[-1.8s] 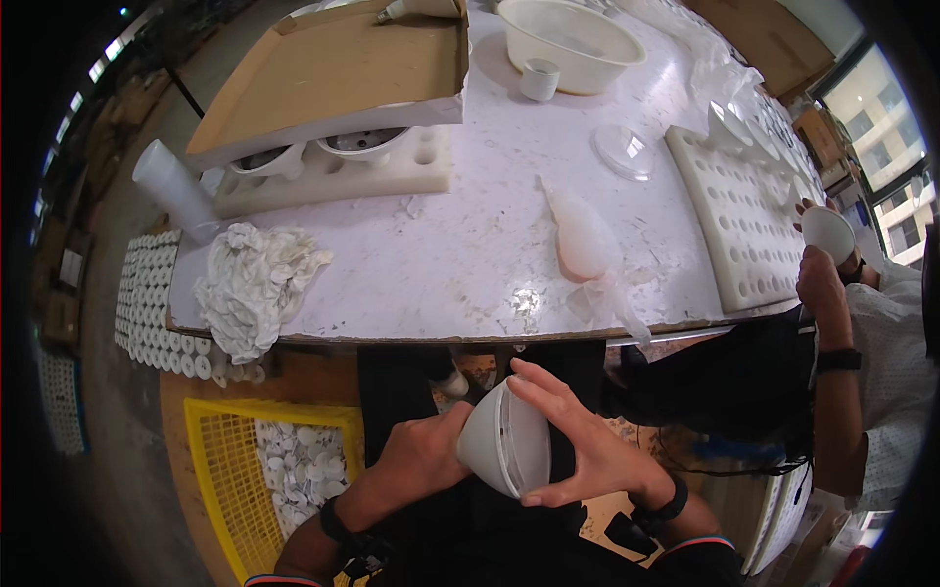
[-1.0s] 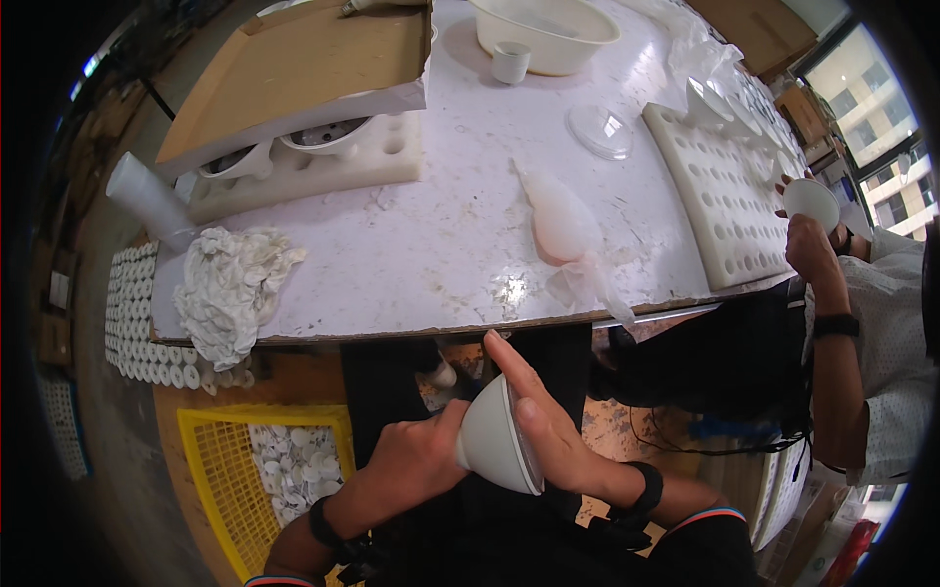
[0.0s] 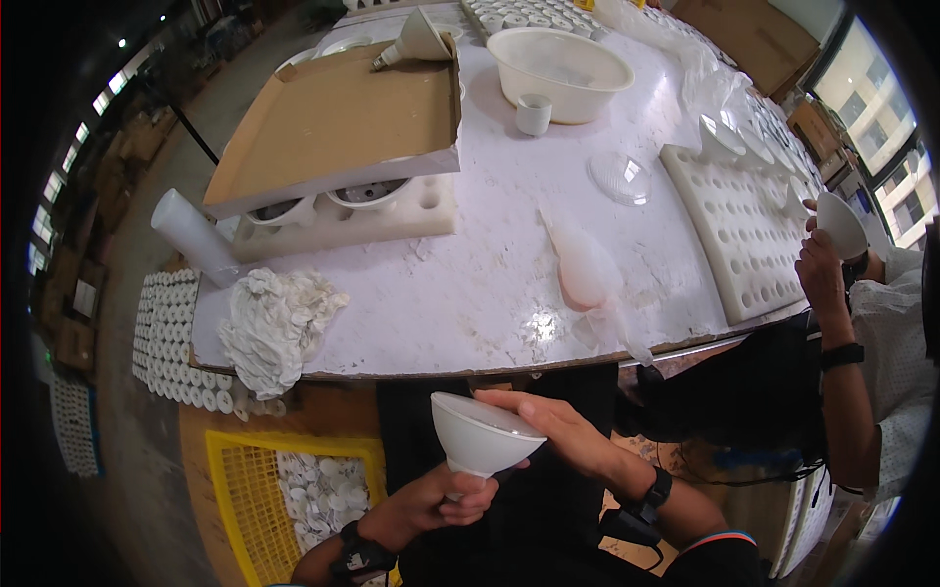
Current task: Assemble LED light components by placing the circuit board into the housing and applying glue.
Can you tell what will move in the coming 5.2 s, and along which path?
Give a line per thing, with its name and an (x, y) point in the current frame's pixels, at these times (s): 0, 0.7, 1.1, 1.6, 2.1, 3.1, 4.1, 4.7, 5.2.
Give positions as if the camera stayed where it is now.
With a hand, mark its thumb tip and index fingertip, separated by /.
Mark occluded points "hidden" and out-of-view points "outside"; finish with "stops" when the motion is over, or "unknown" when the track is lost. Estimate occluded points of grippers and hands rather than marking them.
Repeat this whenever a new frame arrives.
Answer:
white LED lamp with clear lens: (482, 436) (518, 458) (546, 433) (665, 248) (660, 252) (436, 358) (484, 420) (518, 479) (521, 486)
translucent glue piping bag: (585, 269) (585, 269) (585, 269) (585, 269) (585, 269) (580, 279) (612, 342) (611, 398) (609, 398)
left hand: (480, 481)/(520, 469) (497, 471)/(491, 416) (520, 446)/(519, 378) (644, 277)/(639, 234) (633, 265)/(631, 234) (446, 425)/(450, 386) (428, 417)/(455, 393) (464, 444)/(494, 464) (461, 445)/(495, 466)
right hand: (522, 402)/(485, 396) (543, 472)/(510, 389) (588, 432)/(582, 379) (640, 389)/(635, 373) (655, 364)/(648, 350) (557, 259)/(582, 242) (578, 349)/(587, 307) (570, 422)/(569, 382) (565, 424)/(561, 391)

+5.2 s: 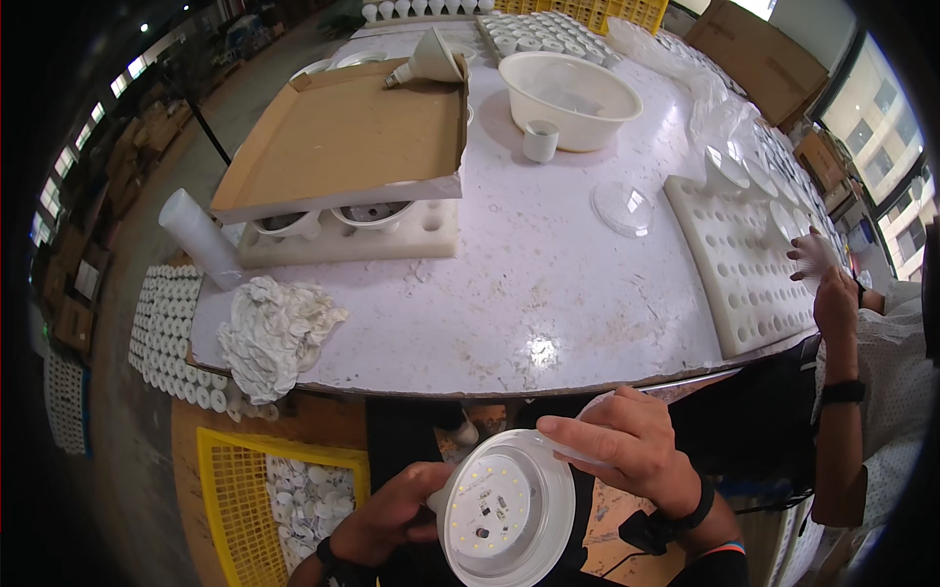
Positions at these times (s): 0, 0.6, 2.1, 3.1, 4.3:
white LED lamp with clear lens: (505, 508) (499, 508) (483, 457) (481, 484) (471, 466)
translucent glue piping bag: (593, 429) (598, 414) (603, 417) (587, 404) (609, 403)
left hand: (448, 464)/(481, 487) (448, 466)/(478, 488) (429, 425)/(473, 418) (446, 448)/(471, 434) (428, 417)/(469, 406)
right hand: (551, 451)/(546, 419) (566, 445)/(547, 421) (562, 437)/(579, 387) (543, 432)/(536, 399) (565, 428)/(561, 414)

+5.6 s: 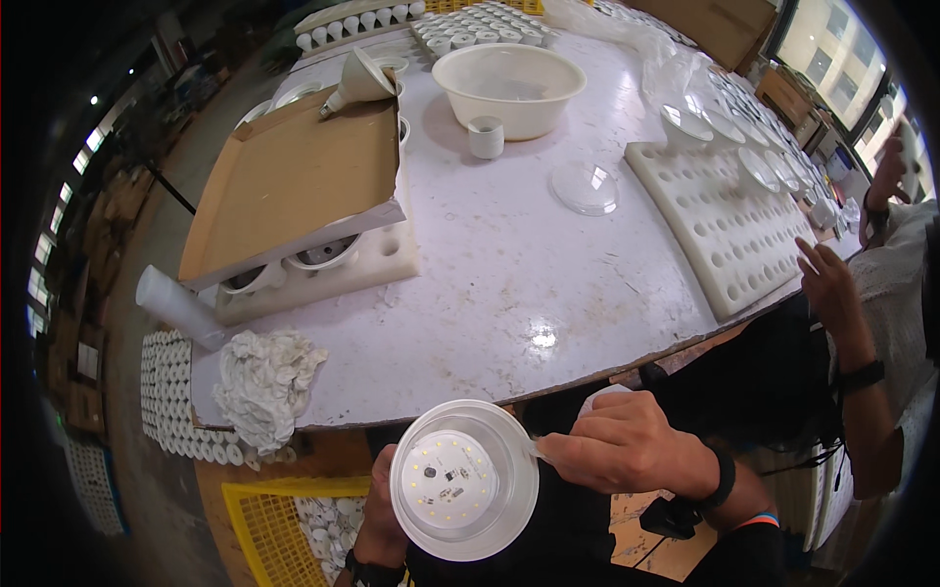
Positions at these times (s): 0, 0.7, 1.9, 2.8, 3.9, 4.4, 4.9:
white LED lamp with clear lens: (463, 480) (404, 461) (473, 488) (481, 495) (421, 434) (604, 291) (634, 229)
translucent glue piping bag: (604, 409) (589, 435) (577, 397) (589, 400) (615, 445) (657, 414) (698, 287)
left hand: (408, 455)/(422, 448) (398, 435)/(414, 424) (423, 460)/(448, 450) (435, 464)/(439, 459) (401, 436)/(422, 409) (556, 303)/(559, 291) (558, 315)/(563, 293)
right hand: (559, 456)/(551, 441) (575, 421)/(560, 394) (531, 431)/(520, 409) (545, 440)/(530, 421) (640, 368)/(606, 390) (674, 353)/(655, 344) (703, 216)/(695, 219)

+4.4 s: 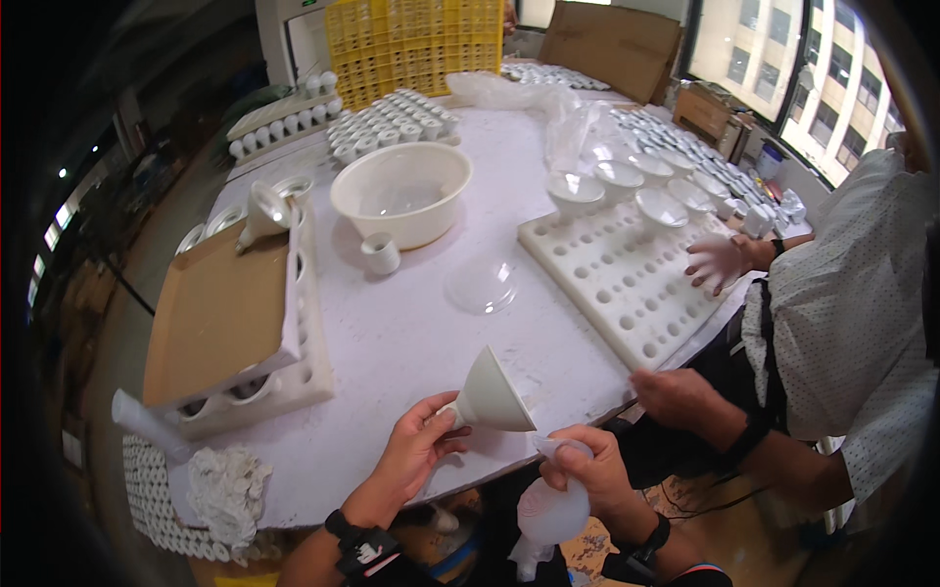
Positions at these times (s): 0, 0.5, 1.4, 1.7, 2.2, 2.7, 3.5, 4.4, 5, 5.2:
white LED lamp with clear lens: (488, 398) (693, 255) stops
translucent glue piping bag: (552, 506) (600, 364) (646, 299) (560, 349) (420, 398) stops
white LED lamp housing: (264, 216) (264, 216) (264, 216) (264, 216) (264, 216) (264, 216) (211, 210) (420, 549) (445, 550) (446, 543)
left hand: (449, 412)/(457, 396) (464, 416)/(468, 394) (476, 434)/(485, 424) (477, 447)/(487, 435) (256, 455)/(267, 440) (217, 249)/(220, 242) (226, 253)/(212, 233) (437, 582)/(419, 529) (419, 538)/(434, 529) (411, 514)/(438, 515)
right hand: (557, 450)/(540, 442) (593, 293)/(589, 295) (604, 266)/(614, 265) (520, 291)/(526, 307) (409, 408)/(414, 350) (398, 417)/(409, 343) (408, 377)/(415, 356) (412, 532)/(389, 513) (459, 497)/(445, 508) (461, 503)/(447, 510)

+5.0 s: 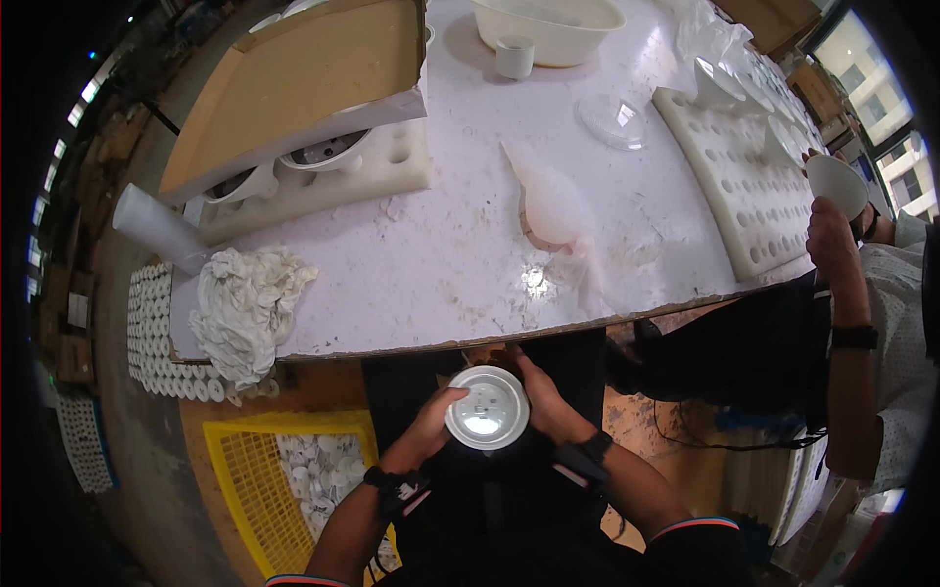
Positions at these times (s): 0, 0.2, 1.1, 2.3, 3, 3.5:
white LED lamp housing: (486, 408) (485, 400) (484, 373) (498, 422) stops
left hand: (464, 388)/(481, 381) (459, 358)/(487, 365) (456, 360)/(466, 353) (484, 445)/(485, 419) (494, 442)/(486, 407) (490, 440)/(480, 405)
right hand: (518, 348)/(495, 359) (512, 357)/(491, 362) (497, 383)/(490, 368) (612, 295)/(601, 283) (599, 130)/(628, 104) (641, 134)/(664, 97)

